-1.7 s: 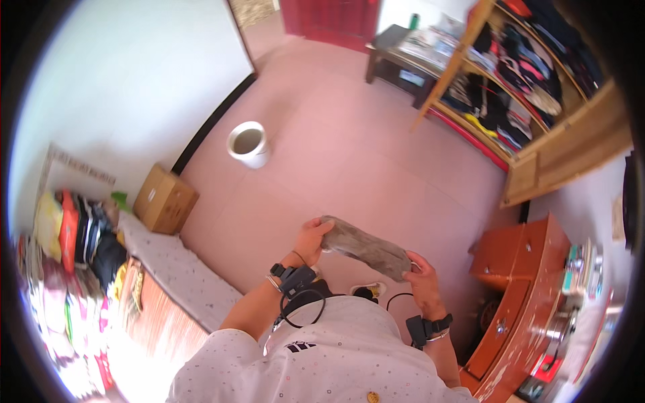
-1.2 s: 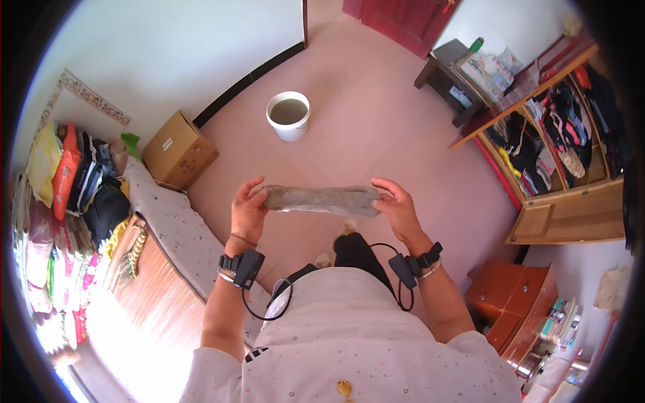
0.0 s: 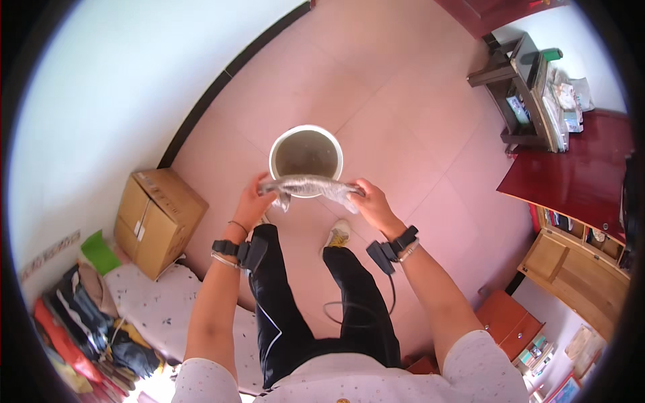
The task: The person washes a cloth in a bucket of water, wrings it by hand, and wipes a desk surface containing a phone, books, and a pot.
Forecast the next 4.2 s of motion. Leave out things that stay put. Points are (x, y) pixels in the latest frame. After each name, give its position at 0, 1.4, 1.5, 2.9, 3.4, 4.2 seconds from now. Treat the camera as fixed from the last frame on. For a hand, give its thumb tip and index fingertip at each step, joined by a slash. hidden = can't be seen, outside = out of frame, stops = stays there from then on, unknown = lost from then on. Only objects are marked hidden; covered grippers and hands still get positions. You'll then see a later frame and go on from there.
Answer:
gray cleaning cloth: (310, 187) (299, 181) (301, 179) (294, 175) stops
left hand: (274, 193)/(270, 177) (291, 162)/(299, 167) (292, 163)/(300, 168) (287, 163)/(294, 165) (296, 166)/(300, 167) (292, 160)/(298, 163)
right hand: (349, 196)/(349, 185) (296, 185)/(300, 175) (298, 182)/(302, 174) (292, 186)/(296, 176) (301, 163)/(305, 169) (298, 184)/(298, 173)

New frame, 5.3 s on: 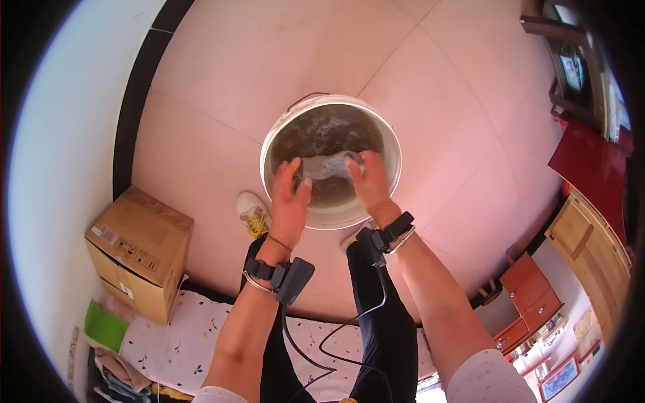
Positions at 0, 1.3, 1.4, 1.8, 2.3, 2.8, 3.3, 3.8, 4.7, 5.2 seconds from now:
gray cleaning cloth: (326, 166) (312, 182) (328, 180) (311, 165) (308, 193) (317, 182) (322, 161) (307, 191) (323, 169) (319, 171)
left hand: (306, 178)/(302, 164) (301, 162)/(309, 162) (316, 167)/(319, 168) (317, 165)/(300, 147) (291, 156)/(309, 154) (302, 158)/(316, 162) (318, 176)/(303, 155) (295, 152)/(311, 153) (301, 176)/(307, 169) (307, 152)/(310, 155)
right hand: (347, 160)/(355, 159) (314, 157)/(317, 162) (332, 151)/(336, 160) (324, 175)/(326, 167) (316, 208)/(313, 187) (316, 156)/(320, 158) (336, 174)/(340, 162) (313, 208)/(310, 191) (347, 151)/(352, 158) (331, 172)/(327, 162)

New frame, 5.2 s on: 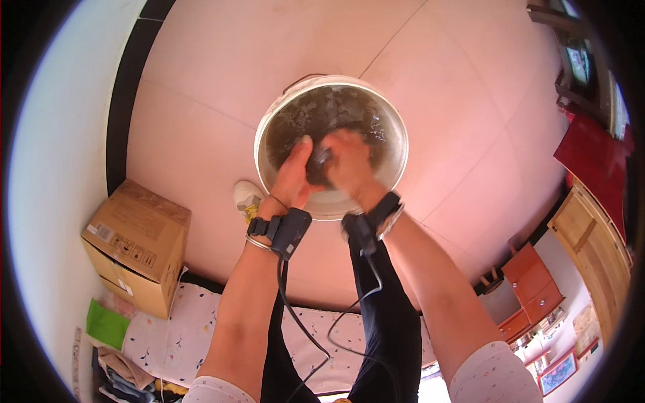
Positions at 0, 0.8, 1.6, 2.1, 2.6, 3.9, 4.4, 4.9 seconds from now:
gray cleaning cloth: (319, 159) (319, 171) (316, 160) (314, 173) (325, 165) (340, 153) (329, 177) (338, 172)
left hand: (306, 139)/(310, 142) (305, 151)/(316, 159) (299, 143)/(310, 146) (300, 154)/(307, 151) (300, 162)/(306, 162) (307, 133)/(326, 155) (329, 167)/(335, 150) (334, 179)/(329, 150)
right hand: (331, 160)/(327, 149) (322, 146)/(324, 153) (327, 164)/(322, 149) (310, 178)/(320, 162) (340, 133)/(342, 146) (362, 139)/(367, 135) (379, 168)/(356, 163) (319, 191)/(322, 180)

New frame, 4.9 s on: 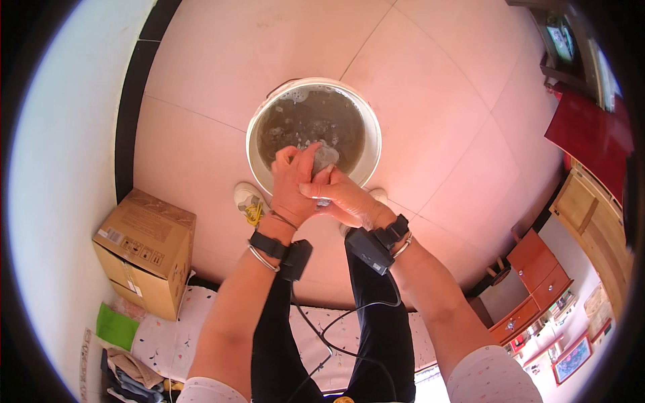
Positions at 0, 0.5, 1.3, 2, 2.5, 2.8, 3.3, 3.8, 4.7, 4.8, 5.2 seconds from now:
gray cleaning cloth: (324, 161) (323, 173) (322, 188) (316, 195) (322, 208) (361, 281) (363, 390) outside hidden hidden hidden
left hand: (322, 169)/(315, 143) (316, 188)/(339, 165) (324, 191)/(322, 185) (324, 207)/(318, 203) (299, 210)/(304, 167) (325, 301)/(358, 270) (313, 395)/(327, 350) unknown
right hand: (306, 178)/(311, 170) (313, 212)/(318, 208) (328, 183)/(327, 173) (326, 195)/(324, 189) (316, 233)/(319, 198) (402, 230)/(368, 266) outside/(369, 380) outside/(448, 399) unknown

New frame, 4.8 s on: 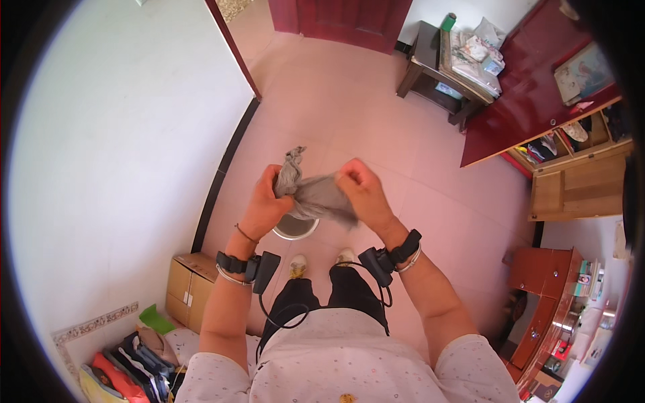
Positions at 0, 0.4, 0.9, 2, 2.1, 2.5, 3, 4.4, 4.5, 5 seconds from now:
gray cleaning cloth: (313, 193) (366, 208) (420, 281) (413, 291) (418, 292) (433, 284) (459, 316) (453, 331) (448, 332) (452, 306)
left hand: (293, 197)/(292, 174) (265, 203)/(266, 195) (346, 250)/(358, 250) (392, 278)/(407, 262) (392, 278)/(407, 260) (407, 284)/(424, 264) (419, 260)/(439, 250) (454, 278)/(475, 282) (449, 279)/(469, 282) (438, 297)/(467, 291)
right hand: (335, 180)/(337, 182) (390, 192)/(386, 193) (453, 249)/(451, 249) (470, 317)/(463, 306) (474, 320)/(467, 311) (480, 329)/(477, 323) (498, 352)/(496, 348) (505, 331)/(517, 299) (487, 319)/(507, 293) (432, 309)/(463, 293)

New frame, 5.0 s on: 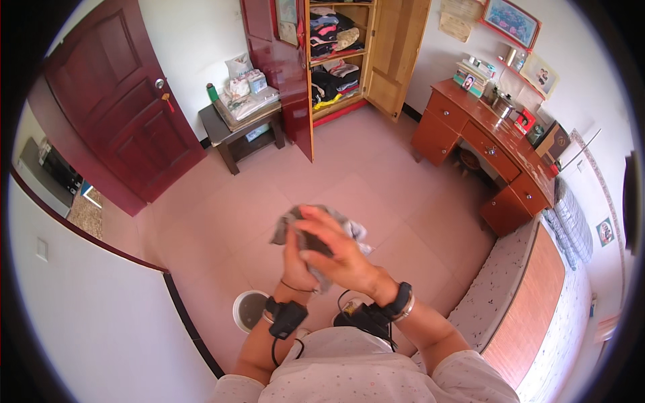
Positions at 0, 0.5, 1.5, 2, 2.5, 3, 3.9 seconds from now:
gray cleaning cloth: (321, 237) (322, 242) (351, 238) (358, 232) (415, 196) (436, 219) (443, 140)
left hand: (304, 245)/(315, 219) (293, 232)/(310, 232) (315, 197)/(351, 179) (387, 218)/(386, 191) (414, 205)/(419, 186) (443, 238)/(443, 218) (459, 115)/(466, 115)
right hand: (308, 253)/(300, 224) (314, 258)/(306, 232) (349, 226)/(330, 226) (368, 220)/(351, 219) (422, 199)/(408, 199) (446, 210)/(435, 213) (451, 134)/(437, 133)

